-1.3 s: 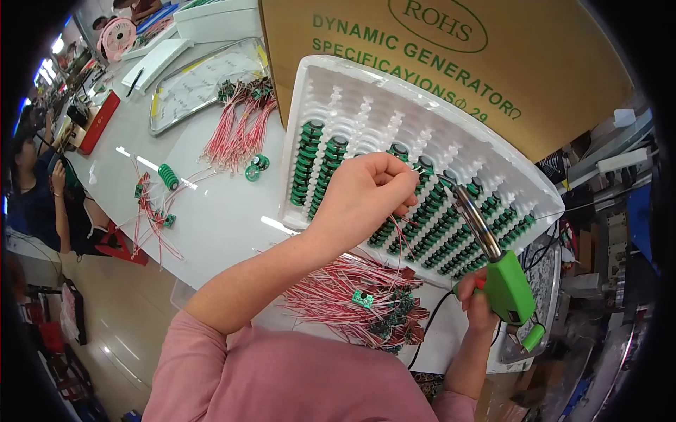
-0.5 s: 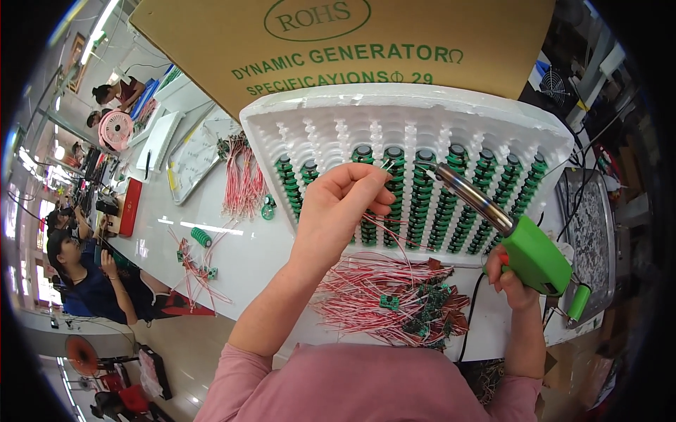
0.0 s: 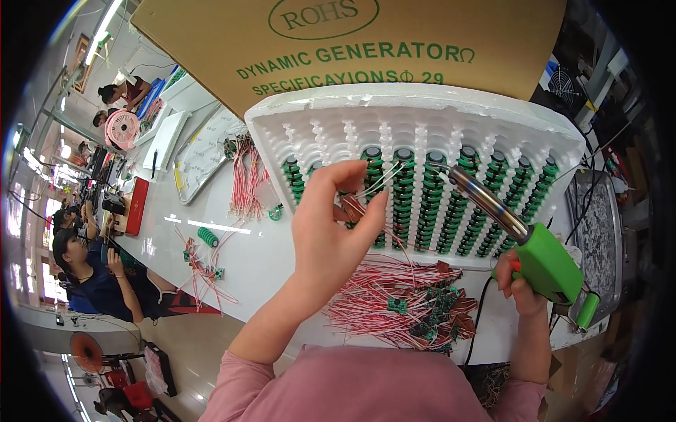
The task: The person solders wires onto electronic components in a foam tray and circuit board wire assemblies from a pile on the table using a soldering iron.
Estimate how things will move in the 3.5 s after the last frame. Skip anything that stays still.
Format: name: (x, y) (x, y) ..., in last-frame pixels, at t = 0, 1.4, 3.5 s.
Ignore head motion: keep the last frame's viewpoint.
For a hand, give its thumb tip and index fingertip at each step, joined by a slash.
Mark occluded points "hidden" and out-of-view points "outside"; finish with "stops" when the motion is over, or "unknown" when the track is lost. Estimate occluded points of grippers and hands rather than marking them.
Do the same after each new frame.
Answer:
green soldering gun: (542, 255) (549, 264) (526, 261)
circuit board with red and white wires: (359, 203) (381, 228) (389, 227)
left hand: (380, 198)/(365, 170) (368, 189)/(374, 181) (369, 180)/(375, 173)
right hand: (510, 291)/(508, 249) (516, 296)/(520, 252) (488, 278)/(510, 253)

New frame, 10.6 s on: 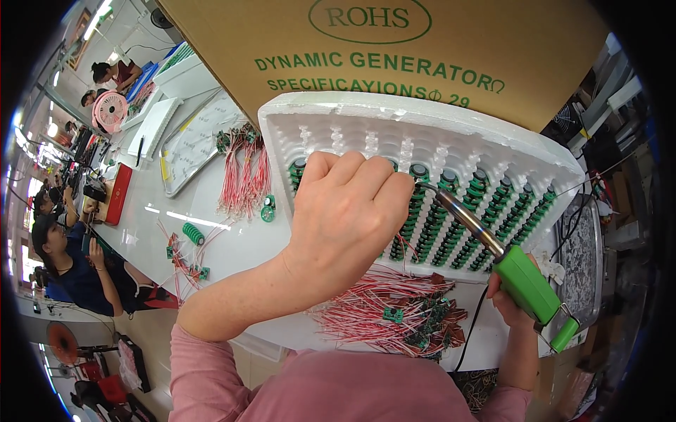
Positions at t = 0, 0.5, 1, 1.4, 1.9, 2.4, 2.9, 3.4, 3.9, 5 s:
green soldering gun: (521, 276) (536, 279) (543, 278) (542, 278) (541, 278) (534, 283) (536, 294) (534, 293) (536, 295) (559, 265)
circuit board with red and white wires: hidden hidden (406, 244) (406, 244) (402, 249) (374, 206) (398, 253) (403, 245) (405, 246) hidden
right hand: (488, 288)/(499, 271) (505, 300)/(511, 274) (509, 306)/(517, 269) (508, 306)/(516, 270) (507, 306)/(515, 273) (502, 307)/(508, 279) (507, 311)/(509, 287) (502, 303)/(513, 284) (505, 309)/(517, 285) (524, 276)/(522, 262)

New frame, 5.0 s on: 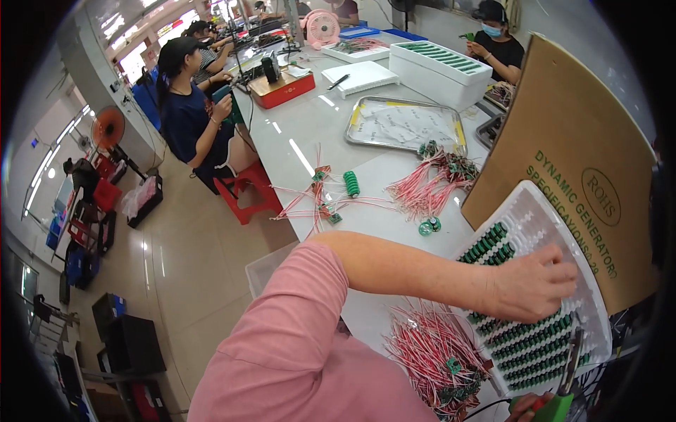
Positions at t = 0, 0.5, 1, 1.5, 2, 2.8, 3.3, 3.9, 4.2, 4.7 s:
green soldering gun: (557, 406) (565, 398) (559, 411) (550, 413) (551, 407) (534, 404) (531, 403) (533, 404) (532, 401) (529, 400)
circuit board with red and white wires: hidden hidden (526, 402) (507, 402) (505, 397) (496, 388) (494, 388) (494, 389) (478, 384) (474, 389)
round green speaker: hidden (533, 368) (531, 390) (517, 399) (520, 392) (509, 385) (508, 385) (512, 386) (510, 383) (505, 386)
left hand: (542, 307)/(544, 297) (525, 353)/(540, 360) (506, 388)/(534, 389) (499, 400)/(495, 403) (497, 397)/(494, 400) (490, 386)/(492, 389) (489, 386)/(487, 392) (492, 387)/(490, 394) (493, 384)/(492, 392) (494, 381)/(490, 387)
right hand: (535, 399)/(539, 390) (541, 389)/(560, 373) (530, 400)/(548, 389) (522, 405)/(539, 393) (524, 398)/(537, 387) (506, 391)/(521, 383) (505, 389)/(522, 382) (508, 392)/(525, 384) (507, 389)/(521, 381) (503, 389)/(517, 381)

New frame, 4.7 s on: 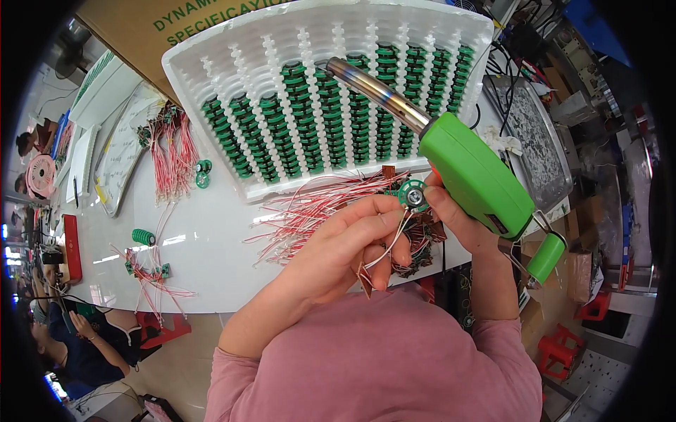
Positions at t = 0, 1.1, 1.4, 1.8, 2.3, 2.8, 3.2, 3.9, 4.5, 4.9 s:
green soldering gun: (467, 161) (516, 155) (537, 154) (564, 166) (579, 280) (580, 307) (572, 266) (562, 267) (544, 247) (562, 222)
circuit board with red and white wires: (378, 257) (133, 274) (146, 280) (153, 284) (160, 287) (160, 287) (156, 283) (157, 268) stops
round green speaker: (413, 196) (136, 257) (144, 258) (149, 258) (153, 253) (147, 254) (145, 248) (151, 238) stops
circuit board with red and white wires: hidden (355, 223) (355, 223) (355, 223) (355, 223) (355, 223) (355, 223) (355, 223) (345, 224) (198, 255)
left hand: (394, 211)/(405, 212) (146, 260)/(146, 266) (139, 258)/(131, 259) (157, 267)/(151, 266) (154, 262)/(155, 260) (153, 262)/(149, 263) (150, 258)/(152, 254) (184, 239)/(174, 227) (355, 235)/(349, 215) (143, 262)/(170, 214)
right hand: (422, 192)/(423, 168) (471, 186)/(467, 143) (490, 178)/(482, 140) (520, 183)/(515, 144) (537, 278)/(543, 234) (537, 302)/(551, 263) (527, 266)/(532, 229) (520, 282)/(525, 258) (504, 239)/(516, 242) (513, 241)/(520, 198)

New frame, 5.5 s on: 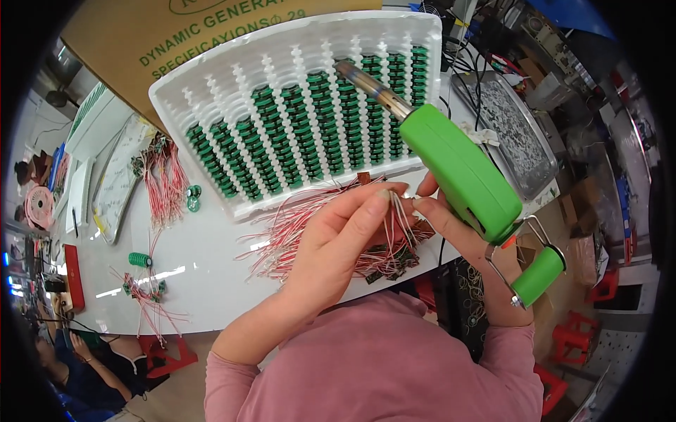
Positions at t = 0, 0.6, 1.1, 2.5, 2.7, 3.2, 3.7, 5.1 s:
green soldering gun: (452, 160) (437, 182) (433, 185) (434, 198) (452, 193) (453, 202) (459, 178) (519, 121)
circuit board with red and white wires: (395, 216) (381, 220) (385, 222) (374, 221) (365, 221) (406, 227) (410, 222) (329, 145)
left hand: (373, 195)/(399, 187) (366, 206)/(385, 190) (372, 212)/(387, 193) (352, 209)/(369, 192) (344, 216)/(360, 198) (395, 241)/(403, 221) (413, 227)/(416, 217) (309, 113)/(321, 117)
right hand: (426, 208)/(430, 163) (413, 221)/(421, 181) (404, 229)/(408, 190) (396, 226)/(410, 191) (412, 221)/(421, 189) (424, 221)/(430, 183) (421, 218)/(435, 178) (503, 165)/(479, 130)

